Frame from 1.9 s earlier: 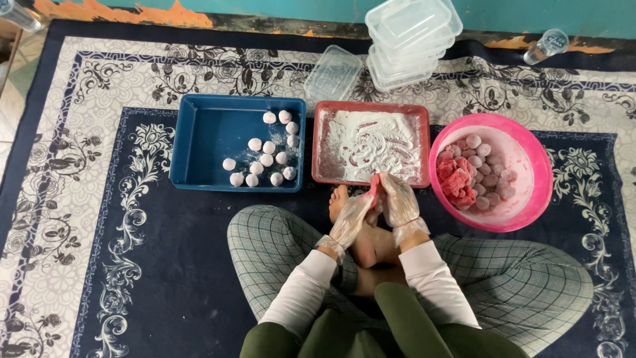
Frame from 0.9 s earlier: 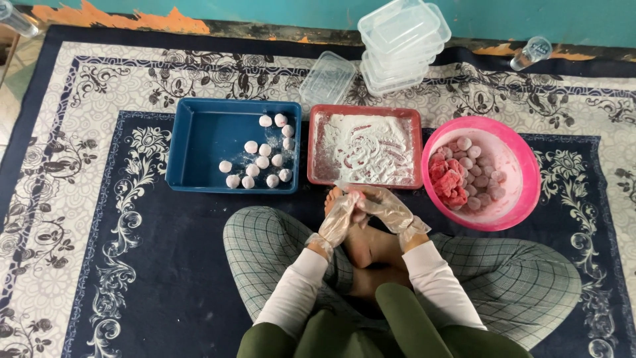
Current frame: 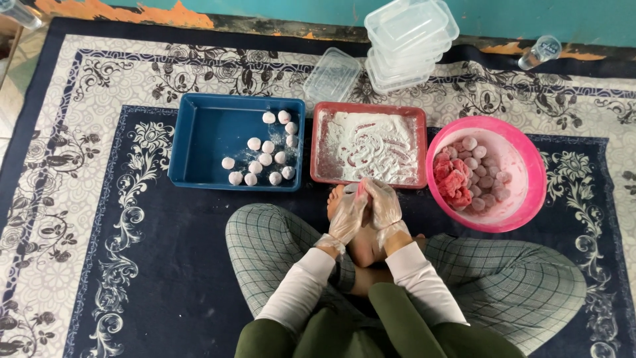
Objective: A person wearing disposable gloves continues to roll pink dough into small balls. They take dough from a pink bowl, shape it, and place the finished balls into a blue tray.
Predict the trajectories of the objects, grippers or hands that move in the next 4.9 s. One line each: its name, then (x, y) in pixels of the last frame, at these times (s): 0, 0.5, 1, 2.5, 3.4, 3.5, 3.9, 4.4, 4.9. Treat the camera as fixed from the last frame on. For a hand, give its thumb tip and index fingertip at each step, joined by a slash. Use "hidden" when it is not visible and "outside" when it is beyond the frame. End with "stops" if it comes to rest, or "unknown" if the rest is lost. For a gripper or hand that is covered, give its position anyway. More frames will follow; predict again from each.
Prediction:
left hand: (366, 197)/(345, 191) (369, 198)/(347, 194) (369, 200)/(346, 194) (360, 199)/(350, 191) (353, 195)/(340, 186) (364, 198)/(342, 186) (366, 197)/(347, 188) (359, 186)/(353, 190) (364, 187)/(365, 190)
right hand: (365, 183)/(360, 190) (366, 195)/(369, 182) (371, 183)/(375, 178) (356, 209)/(355, 184) (352, 190)/(352, 192) (355, 195)/(351, 196) (367, 189)/(364, 190) (355, 170)/(351, 187) (361, 166)/(358, 169)

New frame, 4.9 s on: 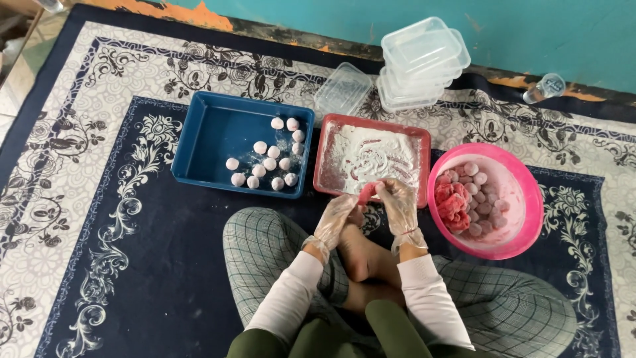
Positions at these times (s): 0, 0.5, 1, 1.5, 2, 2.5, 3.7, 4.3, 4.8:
small piece of pink dough: (366, 193) (350, 200) (357, 205) (364, 205) (367, 198) (373, 200) (376, 202) (352, 202) (358, 210)
left hand: (365, 201)/(366, 204) (350, 199)/(352, 209) (347, 208)/(340, 203) (358, 209)/(350, 207) (365, 208)/(345, 202) (369, 217)/(346, 205) (367, 213)/(353, 209) (356, 205)/(353, 206) (367, 217)/(349, 205)
right hand: (366, 181)/(362, 183) (355, 200)/(353, 199) (352, 206)/(349, 194) (366, 198)/(363, 209) (373, 189)/(365, 206) (373, 186)/(368, 194) (387, 199)/(389, 192) (354, 217)/(353, 210) (364, 200)/(363, 181)

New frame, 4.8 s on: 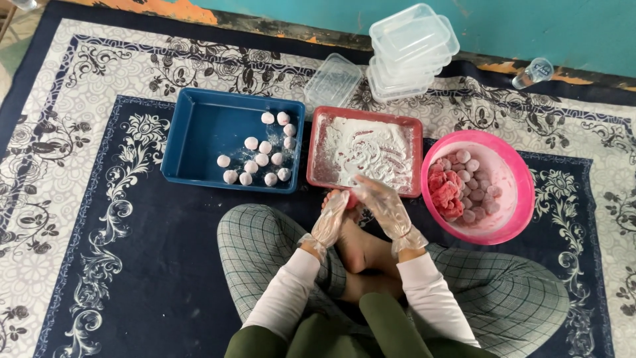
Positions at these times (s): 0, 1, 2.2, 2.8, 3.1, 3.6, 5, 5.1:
small piece of pink dough: (351, 199) (350, 185) (348, 191) (354, 194) (348, 191) stops
left hand: (360, 206)/(342, 195) (354, 197)/(352, 201) (354, 212)/(335, 198) (362, 198)/(347, 199) (353, 192)/(346, 192) (353, 201)/(345, 193) (321, 191)/(327, 200) (314, 189)/(319, 194)
right hand: (355, 188)/(353, 169) (352, 194)/(353, 195) (351, 189)/(350, 177) (354, 194)/(348, 192) (349, 192)/(344, 188) (349, 185)/(344, 194) (344, 197)/(350, 186) (346, 196)/(350, 192)

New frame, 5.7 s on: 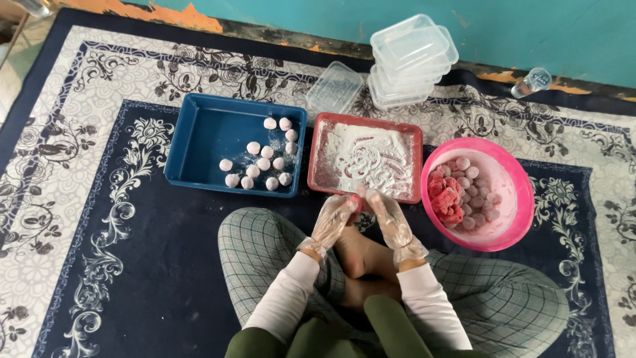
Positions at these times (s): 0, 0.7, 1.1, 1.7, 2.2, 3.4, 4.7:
small piece of pink dough: (355, 202) (354, 198) (350, 195) (353, 195) (365, 194) (355, 198) (363, 195)
left hand: (362, 202)/(357, 217) (365, 210)/(343, 204) (349, 209)/(344, 202) (349, 210)/(338, 206) (357, 201)/(343, 199) (349, 191)/(342, 198) (361, 202)/(345, 197)
right hand: (358, 198)/(348, 179) (346, 196)/(344, 203) (352, 194)/(347, 198) (352, 186)/(349, 194) (363, 206)/(367, 184) (348, 199)/(350, 189) (362, 212)/(364, 198)

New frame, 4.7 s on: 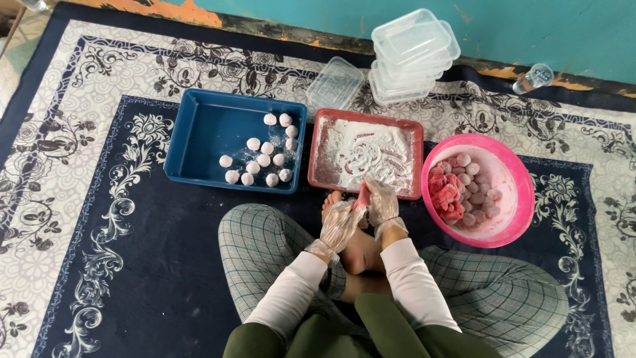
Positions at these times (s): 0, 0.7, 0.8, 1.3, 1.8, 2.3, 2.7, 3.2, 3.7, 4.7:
small piece of pink dough: (364, 194) (347, 194) (347, 194) (343, 194) (352, 201) (352, 201) (346, 196) (357, 194) stops
left hand: (361, 200)/(346, 196) (348, 199)/(343, 198) (344, 202)/(341, 196) (348, 193)/(349, 189) (350, 198)/(347, 194) (342, 199)/(335, 194) (356, 195)/(350, 199) (344, 193)/(337, 194) (359, 203)/(343, 198) (345, 196)/(342, 201)
right hand: (362, 211)/(365, 197) (350, 199)/(348, 188) (344, 205)/(347, 188) (340, 202)/(345, 193) (350, 209)/(350, 197) (348, 202)/(350, 198) (350, 189)/(347, 198) (353, 201)/(353, 200) (376, 177)/(362, 185) (351, 196)/(357, 190)

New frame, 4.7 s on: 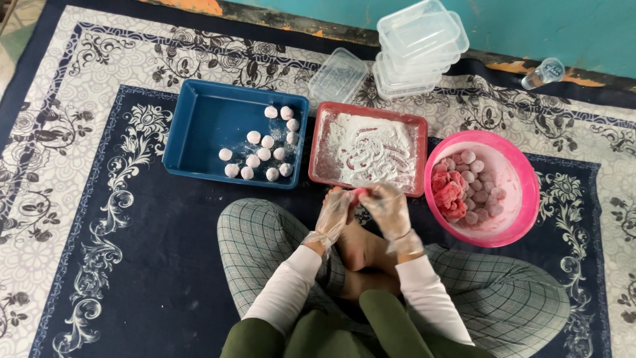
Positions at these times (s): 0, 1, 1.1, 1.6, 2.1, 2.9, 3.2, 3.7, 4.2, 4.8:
small piece of pink dough: (359, 195) (355, 199) (356, 198) (361, 189) (390, 196) (400, 201) (400, 197) (404, 199) (369, 193) (405, 212)
left hand: (348, 192)/(345, 197) (342, 192)/(333, 185) (344, 195)/(341, 193) (358, 192)/(344, 193) (372, 206)/(364, 201) (385, 207)/(378, 225) (374, 207)/(347, 197) (396, 214)/(398, 232) (361, 194)/(357, 201) (417, 210)/(415, 228)
right hand: (354, 193)/(360, 187) (354, 211)/(352, 195) (350, 203)/(349, 194) (367, 181)/(362, 198) (390, 182)/(380, 195) (403, 188)/(396, 198) (415, 180)/(408, 185) (412, 183)/(407, 185) (405, 207)/(393, 196) (403, 218)/(396, 207)

